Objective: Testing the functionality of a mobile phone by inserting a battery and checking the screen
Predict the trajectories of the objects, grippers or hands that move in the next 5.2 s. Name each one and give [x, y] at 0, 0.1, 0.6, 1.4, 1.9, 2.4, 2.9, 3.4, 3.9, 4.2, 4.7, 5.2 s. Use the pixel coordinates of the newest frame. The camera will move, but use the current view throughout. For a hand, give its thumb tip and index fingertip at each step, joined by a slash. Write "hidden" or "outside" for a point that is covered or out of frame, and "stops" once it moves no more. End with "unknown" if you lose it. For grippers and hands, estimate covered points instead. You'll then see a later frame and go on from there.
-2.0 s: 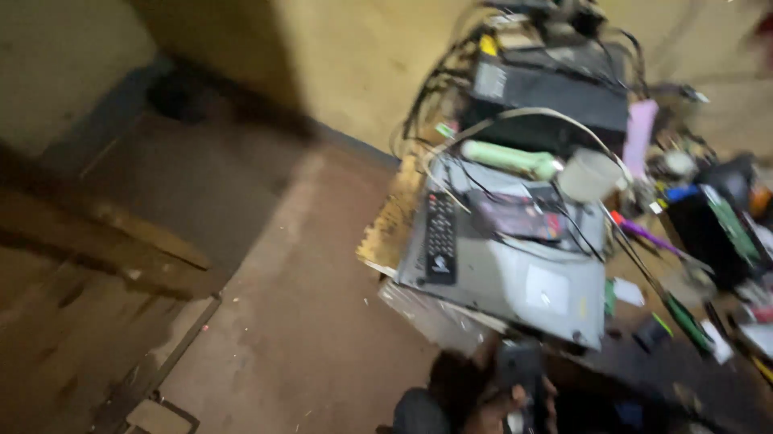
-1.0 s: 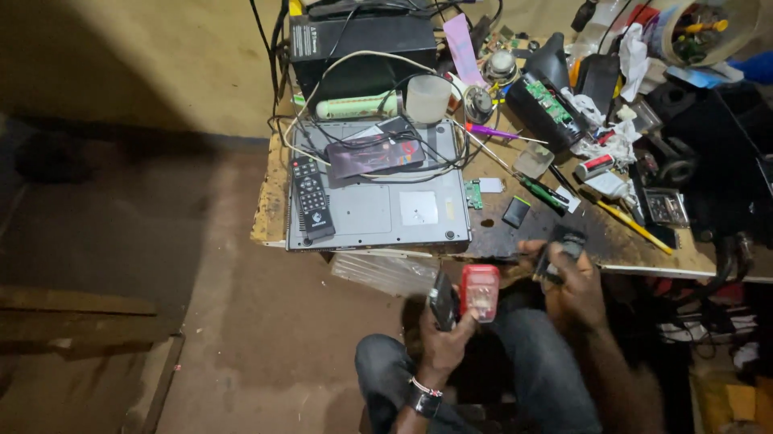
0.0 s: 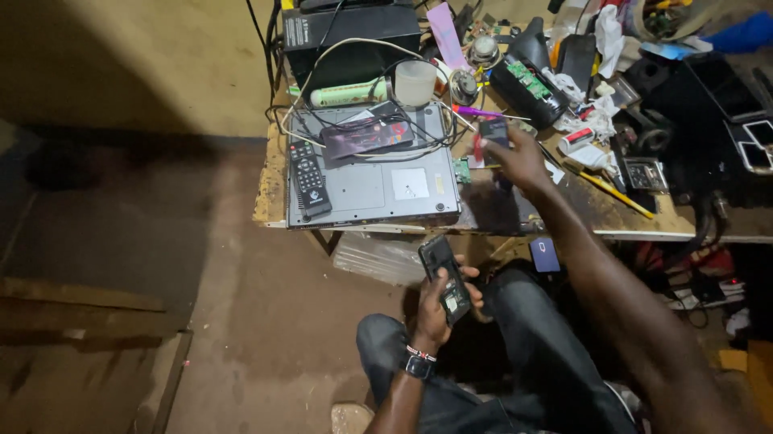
grey keypad mobile phone: [444, 278] [446, 280] [500, 309] [482, 361] [483, 358] [488, 364] [479, 357] [478, 359] [480, 354] stops
black BL-25BT phone battery: [494, 131] [522, 152] [611, 361] [530, 397] [503, 381] [490, 381] [488, 369] hidden hidden hidden hidden hidden
left hand: [441, 270]/[463, 259] [434, 269]/[467, 259] [479, 286]/[526, 293] [455, 340]/[511, 343] [456, 339]/[508, 352] [462, 337]/[507, 348] [465, 344]/[485, 336] [474, 350]/[479, 339] stops
right hand: [474, 145]/[485, 140] [504, 163]/[510, 161] [617, 353]/[593, 325] [553, 397]/[539, 379] [514, 385]/[507, 353] [496, 383]/[493, 351] [487, 393]/[488, 356] [497, 387]/[480, 365] [502, 377]/[488, 361] stops

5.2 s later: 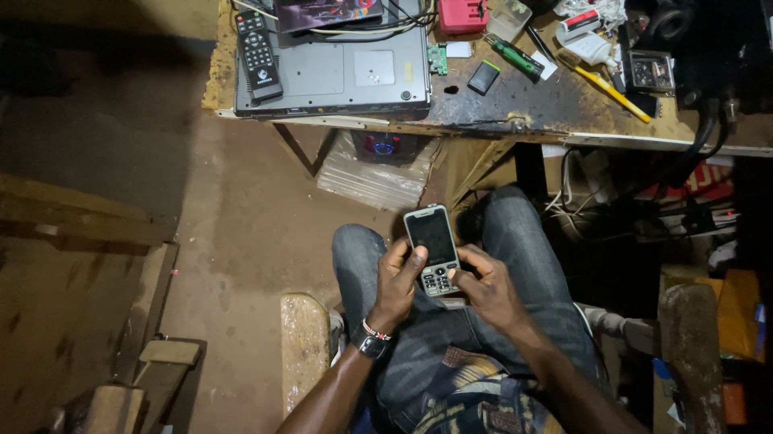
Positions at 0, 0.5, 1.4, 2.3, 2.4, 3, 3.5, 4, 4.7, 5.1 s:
left hand: [421, 245]/[430, 237] [421, 246]/[431, 238] [422, 244]/[431, 240] [426, 246]/[427, 232] [423, 246]/[426, 235] [432, 248]/[426, 234] [433, 251]/[427, 230] [441, 258]/[428, 232] stops
right hand: [451, 273]/[441, 258] [450, 272]/[441, 256] [447, 270]/[437, 256] [458, 255]/[449, 232] [496, 199]/[487, 184] [532, 135]/[543, 133] [536, 116]/[542, 128] [550, 118]/[549, 119] [530, 136]/[550, 123] [522, 137]/[551, 113]

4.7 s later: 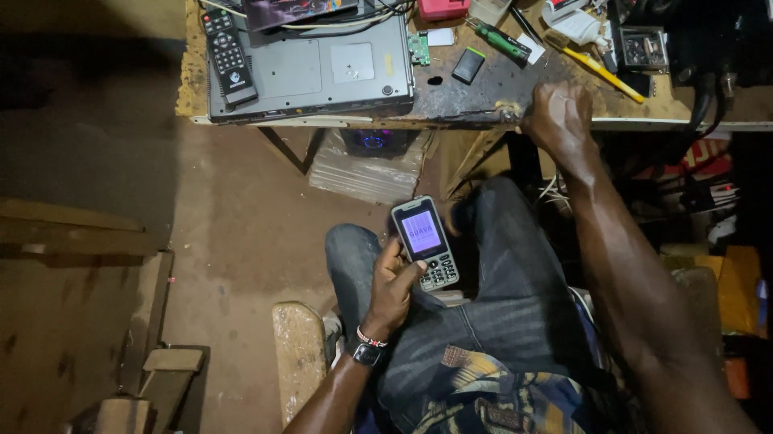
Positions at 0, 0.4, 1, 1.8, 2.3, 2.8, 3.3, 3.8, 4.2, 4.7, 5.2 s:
grey keypad mobile phone: [425, 244] [428, 245] [427, 244] [427, 243] [427, 243] [425, 244] [423, 244] [418, 245] [413, 244] stops
left hand: [428, 263]/[420, 227] [430, 260]/[423, 226] [430, 260]/[422, 226] [429, 260]/[422, 227] [428, 259]/[421, 225] [428, 263]/[422, 228] [426, 263]/[420, 228] [423, 258]/[418, 227] [417, 258]/[411, 225] stops
right hand: [522, 124]/[542, 109] [514, 125]/[542, 99] [520, 126]/[541, 114] [524, 126]/[543, 118] [524, 125]/[545, 116] [526, 126]/[545, 117] [525, 130]/[543, 121] [535, 118]/[550, 99] [526, 115]/[546, 91] [534, 117]/[549, 90] [529, 114]/[537, 99]

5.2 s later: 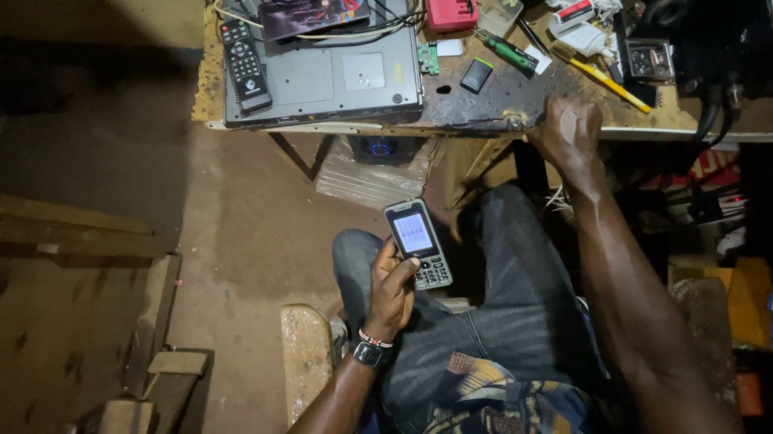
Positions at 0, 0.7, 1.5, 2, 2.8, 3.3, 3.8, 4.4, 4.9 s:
right hand: [534, 123]/[542, 109] [522, 132]/[548, 125] [531, 137]/[555, 126] [523, 134]/[551, 120] [534, 134]/[553, 121] [534, 129]/[554, 115] [530, 133]/[550, 121] [528, 135]/[550, 125] [537, 124]/[561, 104]

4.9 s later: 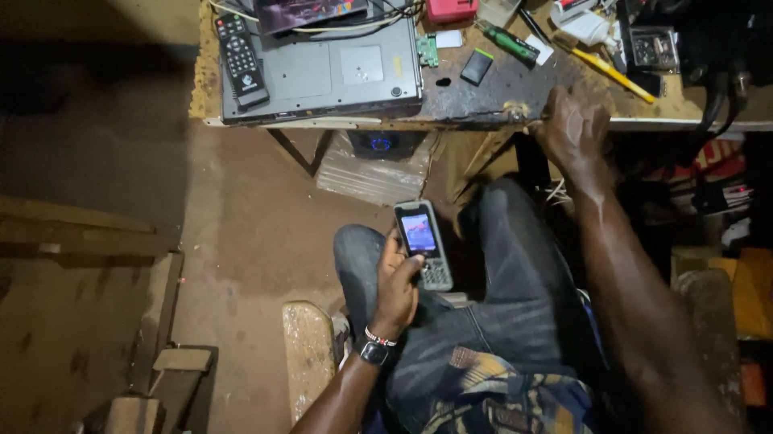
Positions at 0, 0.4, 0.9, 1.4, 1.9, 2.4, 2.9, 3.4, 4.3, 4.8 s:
grey keypad mobile phone: [423, 246] [404, 250] [418, 250] [431, 253] [419, 252] [391, 240] [383, 237] stops
black BL-25BT phone battery: hidden [410, 262] [420, 261] [431, 268] [467, 190] [478, 142] [490, 93] stops
tiny SIM card: hidden hidden hidden hidden hidden hidden [365, 83] hidden hidden [434, 265]
left hand: [424, 253]/[414, 224] [380, 237]/[426, 218] [386, 236]/[444, 241] [415, 246]/[451, 254] [393, 237]/[444, 249] [360, 234]/[410, 213] [354, 232]/[408, 226] [355, 232]/[408, 220] [346, 231]/[398, 209] [349, 231]/[398, 204]
right hand: [540, 117]/[565, 96] [532, 124]/[557, 105] [503, 172]/[508, 161] [443, 247]/[440, 243] [488, 167]/[491, 159] [479, 73]/[483, 71] [367, 78]/[363, 86] [351, 116]/[355, 105] [448, 263]/[448, 263] [433, 268]/[439, 269]

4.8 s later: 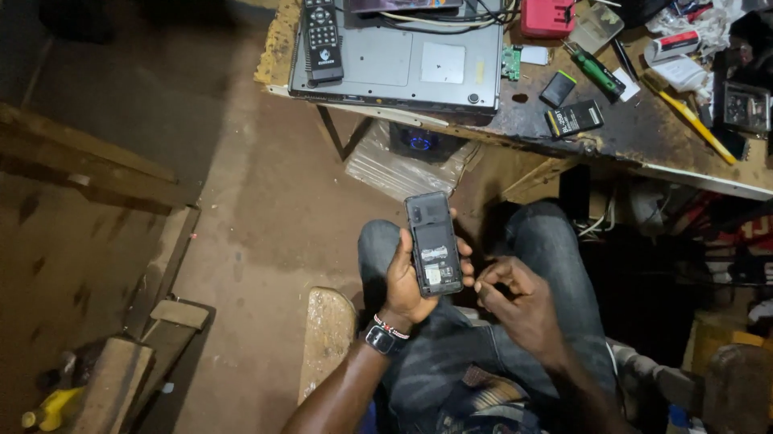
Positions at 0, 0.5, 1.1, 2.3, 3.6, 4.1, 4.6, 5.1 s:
tiny SIM card: [479, 283] [477, 277] [480, 274] [450, 268] [463, 264] stops
left hand: [403, 231]/[455, 214] [403, 228]/[459, 218] [404, 228]/[460, 217] [401, 237]/[451, 231] [400, 238]/[447, 223] [400, 243]/[446, 223] [406, 252]/[447, 227] [415, 259]/[448, 229]
right hand: [478, 286]/[484, 289] [480, 279]/[474, 268] [481, 279]/[480, 259] [456, 267]/[452, 262] [470, 265]/[463, 261] [467, 260]/[466, 257] [467, 257]/[466, 255] [466, 262]/[465, 261]

